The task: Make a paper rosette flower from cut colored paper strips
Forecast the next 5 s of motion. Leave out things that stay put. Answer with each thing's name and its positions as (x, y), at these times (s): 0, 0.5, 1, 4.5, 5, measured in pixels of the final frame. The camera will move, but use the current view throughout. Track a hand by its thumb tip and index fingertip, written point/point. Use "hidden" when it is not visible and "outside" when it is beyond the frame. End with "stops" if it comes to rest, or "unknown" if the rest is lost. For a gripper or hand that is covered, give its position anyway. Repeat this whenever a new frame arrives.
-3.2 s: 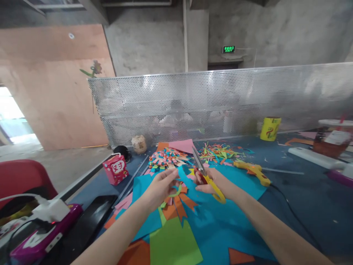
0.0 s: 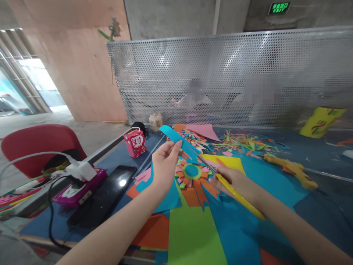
left hand: (182, 141)/(179, 152) (182, 142)/(180, 151) (181, 141)/(179, 147) (189, 146)/(185, 154) (190, 146)/(186, 155)

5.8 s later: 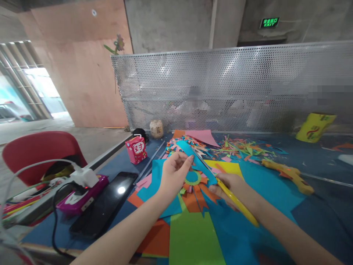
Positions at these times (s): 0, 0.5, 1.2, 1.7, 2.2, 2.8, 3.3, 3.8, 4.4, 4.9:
blue paper strip: (192, 156) (187, 150) (187, 149) (186, 149) (188, 150) (191, 151) (192, 151) (194, 151) (196, 153) (200, 156)
left hand: (193, 157)/(189, 163) (187, 151)/(184, 157) (189, 153)/(187, 160) (190, 153)/(187, 159) (192, 155)/(190, 162) (196, 157)/(192, 164) (198, 160)/(194, 167) (204, 164)/(197, 169) (209, 169)/(200, 175) (212, 174)/(203, 179)

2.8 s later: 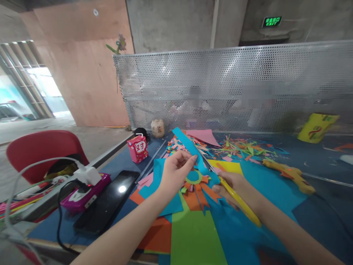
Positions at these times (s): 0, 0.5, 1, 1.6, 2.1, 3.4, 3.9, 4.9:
yellow and red handled scissors: (223, 182) (223, 181) (223, 181) (224, 180) (225, 179) (235, 168) (228, 167) (242, 139)
blue paper strip: (192, 150) (194, 150) (195, 150) (198, 152) (202, 155) (191, 156) (177, 152) (184, 169)
left hand: (197, 156)/(194, 162) (200, 159)/(195, 166) (206, 163)/(199, 168) (211, 167)/(201, 174) (213, 173)/(204, 178) (194, 166)/(189, 170) (180, 156)/(173, 158) (187, 162)/(182, 162)
right hand: (209, 185)/(216, 190) (209, 187)/(214, 189) (209, 185)/(218, 189) (209, 186)/(216, 189) (209, 183)/(214, 186) (222, 162)/(230, 171) (220, 169)/(225, 169) (240, 138)/(242, 139)

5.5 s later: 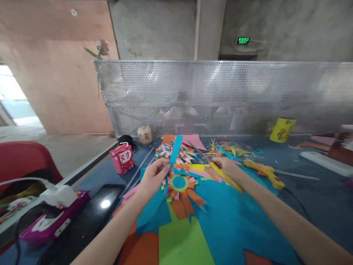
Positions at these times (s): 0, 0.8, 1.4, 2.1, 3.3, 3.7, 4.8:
yellow and red handled scissors: (216, 168) (212, 183) (212, 183) (212, 183) (222, 166) (212, 181) (209, 188)
blue paper strip: (174, 155) (186, 159) (185, 160) (189, 159) (186, 170) (177, 155) (190, 161)
left hand: (173, 165)/(172, 165) (178, 170)/(176, 168) (180, 171)/(176, 171) (182, 172)/(177, 173) (183, 175)/(181, 179) (173, 164)/(172, 167) (184, 171)/(182, 174)
right hand: (205, 167)/(210, 170) (200, 186)/(210, 187) (200, 186)/(206, 187) (200, 187)/(210, 191) (207, 169)/(212, 167) (203, 185)/(208, 183) (200, 192)/(197, 184)

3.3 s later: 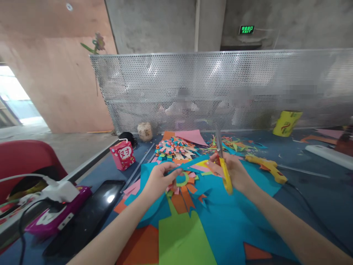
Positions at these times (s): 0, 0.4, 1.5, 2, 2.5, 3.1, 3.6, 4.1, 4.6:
yellow and red handled scissors: (222, 160) (212, 176) (209, 183) (209, 181) (211, 180) (229, 157) (249, 153) (252, 151) (256, 151)
blue paper strip: (185, 166) (176, 151) (190, 156) (187, 155) (191, 152) hidden hidden hidden hidden
left hand: (182, 170)/(180, 174) (172, 159)/(171, 162) (182, 166)/(181, 169) (183, 167)/(181, 168) (183, 167)/(182, 169) (195, 176)/(199, 172) (234, 170)/(221, 164) (259, 188)/(240, 169) (254, 182)/(233, 164)
right hand: (206, 164)/(212, 162) (203, 179)/(208, 178) (199, 186)/(197, 179) (199, 185)/(197, 178) (199, 181)/(212, 188) (217, 157)/(221, 164) (253, 138)/(234, 150) (261, 138)/(239, 145) (248, 141)/(240, 146)

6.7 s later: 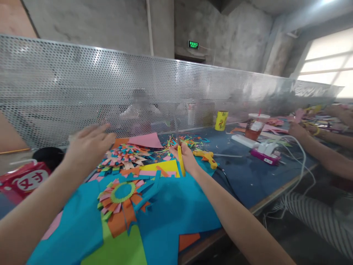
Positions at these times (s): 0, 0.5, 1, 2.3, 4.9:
yellow and red handled scissors: (179, 149) (185, 147) (186, 146) (189, 146) (186, 151)
left hand: (110, 142)/(117, 144) (173, 171)/(175, 168) (164, 158)/(165, 155) (184, 161)/(178, 155) (178, 180)/(176, 171)
right hand: (171, 148)/(176, 149) (177, 142)/(179, 150) (178, 141)/(180, 148) (184, 138)/(180, 147) (179, 147)/(168, 146)

